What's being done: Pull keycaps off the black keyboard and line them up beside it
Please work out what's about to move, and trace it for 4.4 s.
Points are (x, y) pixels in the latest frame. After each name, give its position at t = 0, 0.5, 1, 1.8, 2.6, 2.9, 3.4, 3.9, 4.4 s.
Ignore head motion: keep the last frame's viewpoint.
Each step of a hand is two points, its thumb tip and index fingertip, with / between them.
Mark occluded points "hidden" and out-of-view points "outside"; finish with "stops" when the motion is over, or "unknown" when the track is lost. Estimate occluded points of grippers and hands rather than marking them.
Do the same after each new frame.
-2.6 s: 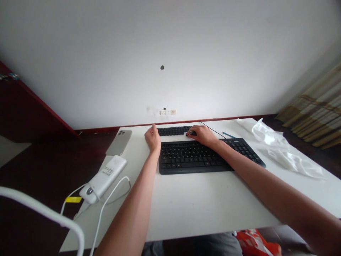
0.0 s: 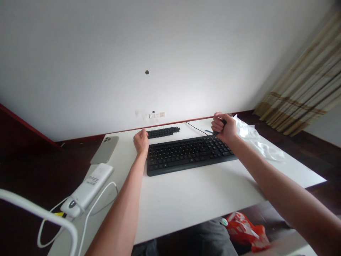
black keycap puller with wire loop: (222, 124) (222, 126) (221, 128) (219, 128) (219, 129) (217, 128) (215, 132) stops
left hand: (144, 130)/(147, 137) (168, 134)/(167, 137) (213, 168)/(204, 148) (211, 166)/(204, 149) stops
right hand: (217, 116)/(217, 116) (216, 119)/(217, 120) (214, 121)/(214, 121) (214, 121)/(214, 122) (215, 122)/(214, 123) (212, 122)/(213, 123) (207, 122)/(209, 125) (206, 124)/(206, 126) (206, 123)/(203, 125)

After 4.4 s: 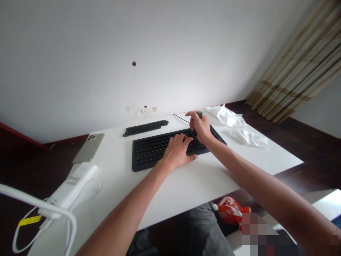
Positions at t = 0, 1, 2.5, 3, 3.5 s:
black keycap puller with wire loop: (197, 124) (198, 124) (198, 125) (204, 135) (198, 122)
right hand: (190, 114)/(188, 117) (191, 109)/(194, 117) (193, 137)/(197, 142) (195, 139)/(196, 141) (192, 138)/(196, 137)

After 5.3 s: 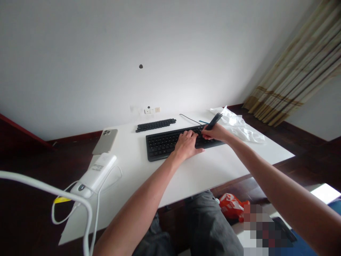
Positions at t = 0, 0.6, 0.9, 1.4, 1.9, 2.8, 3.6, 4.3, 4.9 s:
left hand: (204, 150)/(198, 136) (200, 142)/(198, 135) (200, 141)/(198, 136) (202, 138)/(203, 135) (204, 137)/(202, 136) (202, 137)/(201, 136) stops

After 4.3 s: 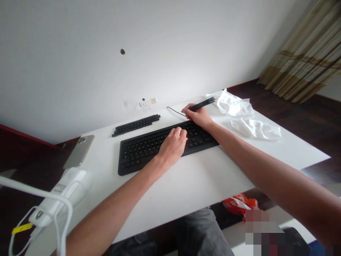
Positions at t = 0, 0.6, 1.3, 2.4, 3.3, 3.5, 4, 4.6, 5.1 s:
black keycap: hidden hidden hidden hidden (168, 122) (151, 117) (156, 122) stops
left hand: (186, 139)/(185, 138) (185, 138)/(186, 138) (184, 135)/(188, 133) (183, 137)/(189, 134) (167, 124)/(169, 118) (152, 117)/(152, 113) (154, 125)/(158, 124) (155, 124)/(158, 123) (161, 124)/(163, 122)

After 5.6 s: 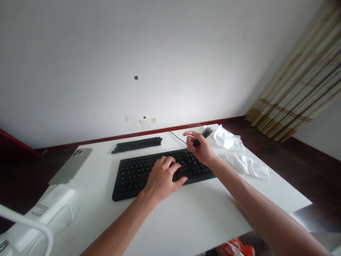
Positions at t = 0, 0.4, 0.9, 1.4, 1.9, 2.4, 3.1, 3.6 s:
black keycap puller with wire loop: (201, 138) (192, 142) (193, 144) (191, 146) (192, 148) (195, 146) (192, 149) (200, 140)
right hand: (191, 133)/(185, 135) (187, 135)/(180, 137) (185, 142)/(194, 150) (181, 147)/(190, 155) (181, 149)/(190, 157) (183, 147)/(193, 155) (180, 151)/(190, 158) (189, 140)/(198, 147)

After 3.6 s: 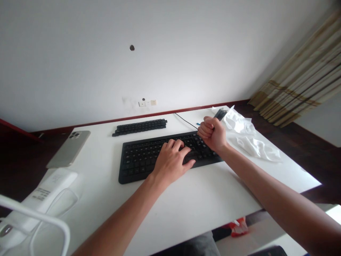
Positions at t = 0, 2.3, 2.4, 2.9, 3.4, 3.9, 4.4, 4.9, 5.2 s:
black keycap puller with wire loop: (216, 121) hidden (207, 130) (194, 123) (172, 125) (172, 130) (167, 131) stops
left hand: (193, 159)/(190, 151) (123, 140)/(119, 155) (125, 140)/(120, 154) (125, 136)/(123, 151) (121, 137)/(120, 151) (125, 138)/(123, 153) stops

